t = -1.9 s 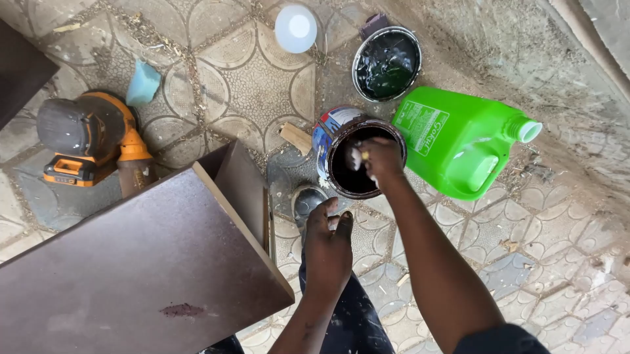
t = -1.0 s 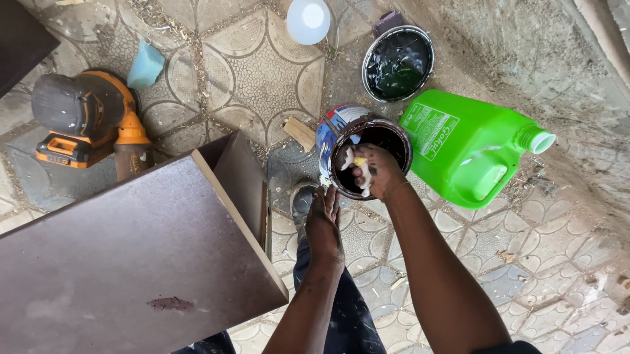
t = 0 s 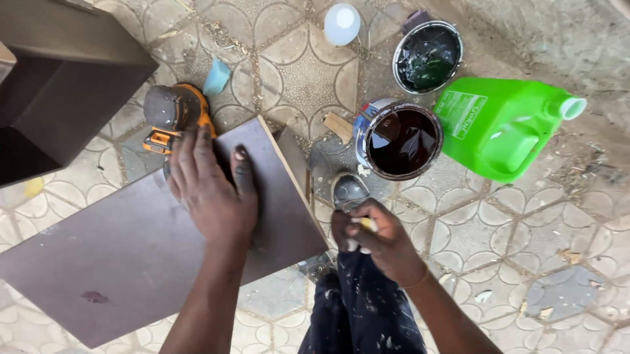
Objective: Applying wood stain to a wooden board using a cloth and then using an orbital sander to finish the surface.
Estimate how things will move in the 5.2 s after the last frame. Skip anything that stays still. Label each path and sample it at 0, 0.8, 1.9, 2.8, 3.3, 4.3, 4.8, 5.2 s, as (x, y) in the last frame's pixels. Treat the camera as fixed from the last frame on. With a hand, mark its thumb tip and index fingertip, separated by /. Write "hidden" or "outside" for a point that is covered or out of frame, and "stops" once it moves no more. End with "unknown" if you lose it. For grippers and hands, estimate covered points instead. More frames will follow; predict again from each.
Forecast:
dark brown wooden drawer: (167, 231) (174, 229) (144, 244) (211, 207) (211, 207) (211, 207) (211, 207) (176, 225)
stain-soaked cloth pad: (350, 231) (327, 194) (335, 259) (396, 132) (389, 151) (389, 142) (388, 177) (328, 231)
left hand: (243, 151)/(208, 126) (254, 143)/(209, 132) (216, 157)/(206, 132) (376, 214)/(367, 191) (382, 193)/(366, 174) (380, 198)/(368, 175) (399, 247)/(408, 261) (221, 144)/(210, 153)
right hand: (345, 228)/(348, 217) (312, 199)/(315, 200) (331, 266)/(330, 257) (400, 129)/(398, 129) (387, 146)/(390, 141) (395, 140)/(391, 136) (393, 164)/(381, 161) (334, 223)/(329, 220)

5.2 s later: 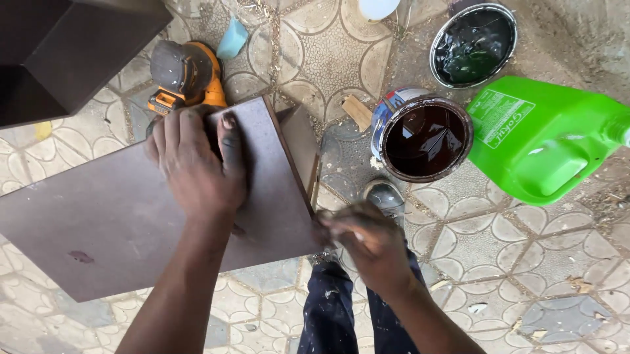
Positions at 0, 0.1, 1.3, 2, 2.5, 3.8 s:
dark brown wooden drawer: (162, 202) (165, 200) (141, 202) (127, 206) (119, 211) (101, 226)
stain-soaked cloth pad: (329, 230) (320, 199) (263, 88) (316, 75) (348, 219) (291, 135)
left hand: (221, 118)/(210, 126) (219, 118)/(207, 129) (211, 115)/(201, 127) (220, 112)/(208, 124) (226, 112)/(213, 126) (205, 128)/(202, 129)
right hand: (337, 222)/(332, 218) (319, 192)/(316, 188) (255, 71)/(264, 73) (314, 53)/(300, 56) (334, 204)/(329, 206) (291, 140)/(286, 112)

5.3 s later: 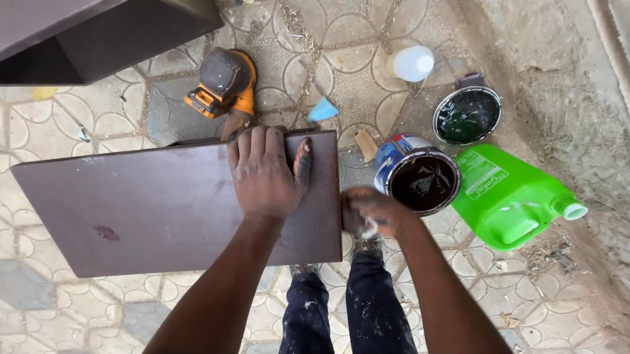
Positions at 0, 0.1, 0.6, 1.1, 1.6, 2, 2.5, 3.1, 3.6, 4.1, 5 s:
dark brown wooden drawer: (187, 205) (188, 205) (196, 207) (186, 203) (204, 191) (256, 234) (244, 273) (255, 254) (234, 267) (239, 262) (234, 262)
stain-soaked cloth pad: (356, 218) (357, 242) (353, 176) (359, 290) (238, 285) (283, 302) (162, 289) (153, 297) (397, 218) (326, 169) (420, 169)
left hand: (306, 144)/(282, 144) (305, 144)/(280, 145) (304, 150)/(280, 148) (301, 151)/(282, 145) (185, 178)/(156, 176) (160, 265)/(151, 280) outside/(195, 344) (255, 314)/(273, 330) (303, 252)/(309, 266) (305, 194)/(310, 240) (424, 261)/(423, 238)
right hand: (345, 204)/(340, 204) (348, 231)/(343, 231) (353, 167)/(351, 166) (367, 278)/(357, 268) (247, 279)/(242, 268) (291, 294)/(289, 289) (150, 282)/(169, 275) (148, 288)/(157, 276) (395, 218)/(395, 204) (320, 171)/(325, 172) (422, 167)/(423, 166)

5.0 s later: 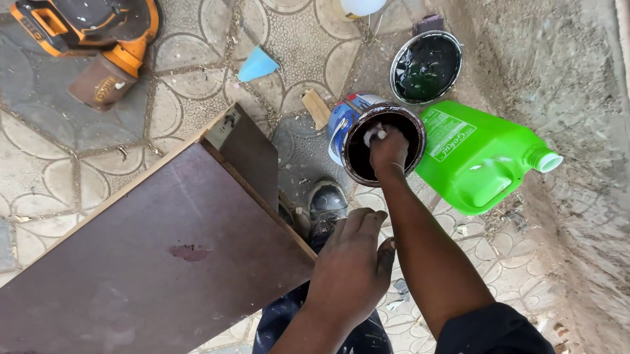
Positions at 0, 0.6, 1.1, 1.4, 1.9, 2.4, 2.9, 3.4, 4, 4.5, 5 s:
stain-soaked cloth pad: (374, 136) (373, 155) (370, 155) (367, 166) (368, 157) (352, 183) (280, 178) (271, 174) (319, 248) (302, 207) (296, 202)
left hand: (387, 246)/(384, 216) (389, 242)/(386, 220) (391, 246)/(387, 223) (391, 249)/(388, 227) (393, 257)/(394, 240) (350, 258)/(354, 259) (234, 226)/(159, 185) (235, 231)/(168, 184) (233, 230)/(165, 183) (240, 226)/(169, 187) (237, 229)/(170, 187)
right hand: (376, 133)/(377, 132) (376, 147)/(380, 145) (371, 145)/(375, 144) (368, 156)/(370, 161) (372, 155)/(369, 144) (357, 178)/(350, 166) (261, 181)/(274, 177) (260, 174)/(265, 172) (324, 245)/(323, 241) (295, 211)/(304, 184) (286, 206)/(297, 181)

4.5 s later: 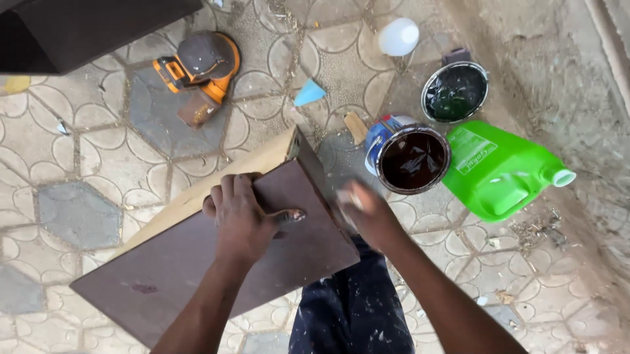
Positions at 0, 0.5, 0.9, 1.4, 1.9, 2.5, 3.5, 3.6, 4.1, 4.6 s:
stain-soaked cloth pad: (345, 204) (340, 199) (341, 228) (321, 170) (278, 148) (309, 158) (316, 148) (324, 158) (360, 189) (363, 244)
left hand: (303, 212)/(256, 184) (301, 214)/(256, 184) (291, 209)/(257, 183) (297, 215)/(257, 182) (295, 216)/(258, 183) stops
right hand: (340, 205)/(346, 187) (334, 200)/(342, 184) (340, 238)/(339, 231) (321, 162)/(311, 158) (283, 138)/(266, 143) (316, 149)/(308, 148) (315, 141)/(304, 141) (327, 160)/(315, 161) (356, 192)/(358, 177) (358, 244)/(361, 240)

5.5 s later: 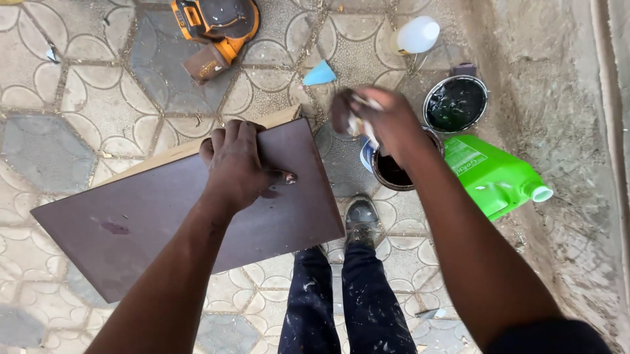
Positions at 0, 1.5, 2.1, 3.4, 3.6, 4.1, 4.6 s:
dark brown wooden drawer: (192, 206) (202, 202) (189, 213) (209, 274) (275, 308) (430, 332) (493, 341)
stain-soaked cloth pad: (349, 115) (336, 116) (356, 156) (271, 327) outside outside outside
left hand: (290, 179)/(260, 136) (293, 178)/(262, 136) (288, 177)/(260, 137) (221, 245)/(201, 239) (300, 281)/(288, 265) (488, 336)/(469, 322) (549, 349)/(544, 325)
right hand: (352, 101)/(354, 90) (339, 112)/(338, 102) (353, 156)/(360, 141) (284, 317)/(283, 299) outside/(338, 349) outside outside

